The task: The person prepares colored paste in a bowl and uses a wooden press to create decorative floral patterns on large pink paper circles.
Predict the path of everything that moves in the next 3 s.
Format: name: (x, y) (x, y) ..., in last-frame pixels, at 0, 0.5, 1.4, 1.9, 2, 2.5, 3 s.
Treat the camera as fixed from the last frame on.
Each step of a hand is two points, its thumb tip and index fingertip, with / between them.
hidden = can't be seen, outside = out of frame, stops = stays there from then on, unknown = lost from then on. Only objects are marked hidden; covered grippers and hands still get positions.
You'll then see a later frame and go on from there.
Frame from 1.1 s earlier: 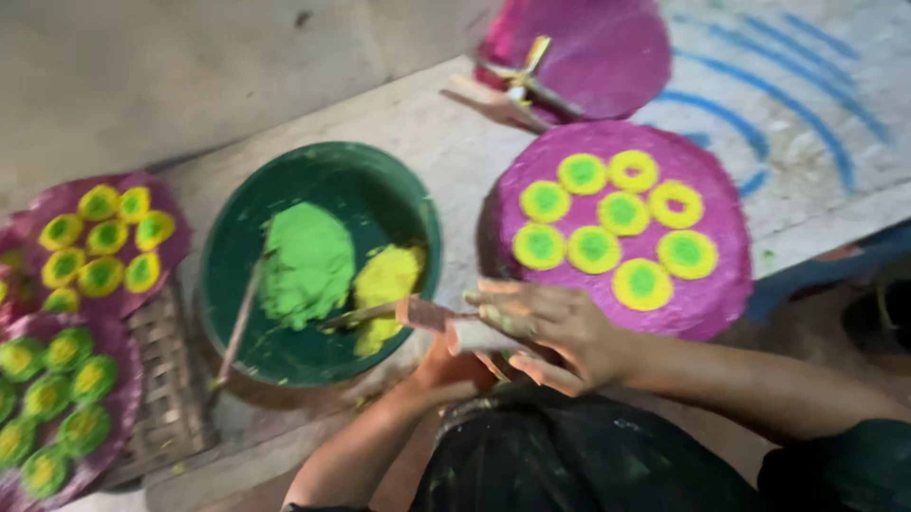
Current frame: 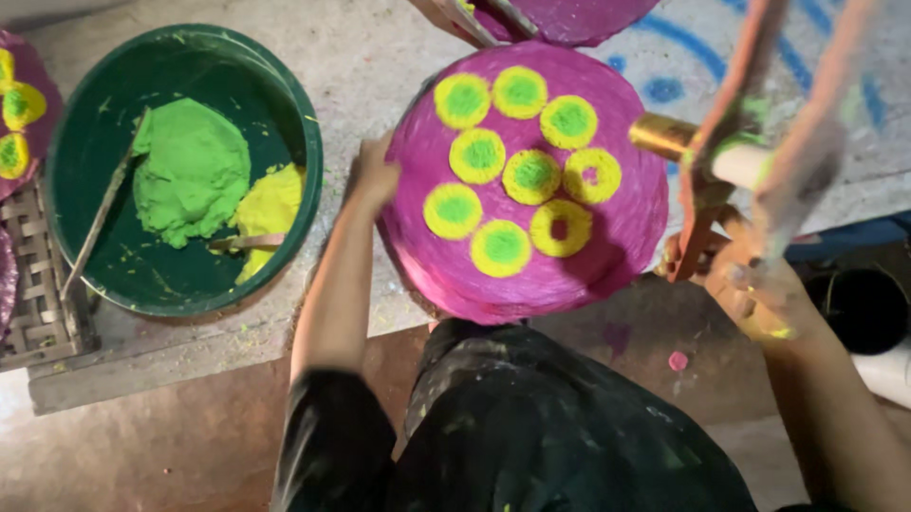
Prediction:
wooden hand press with brass nozzle and green paste: (740, 164) (568, 203) (521, 182) (581, 158) (577, 156) (571, 131) (717, 121)
large pink paper circle with yellow-green flowers: (524, 182) (482, 159) (482, 159) (482, 159) (482, 159) (482, 159) (520, 159)
left hand: (393, 166)/(394, 136) (405, 108)/(501, 58) (397, 84)/(425, 94) (482, 74)/(499, 81) (482, 69)/(497, 79) (434, 8)/(508, 15) (390, 170)/(377, 154)
right hand: (734, 276)/(693, 208) (656, 234)/(605, 273) (577, 211)/(577, 255) (638, 186)/(644, 230) (627, 192)/(633, 229) (640, 179)/(613, 210) (709, 166)/(748, 166)

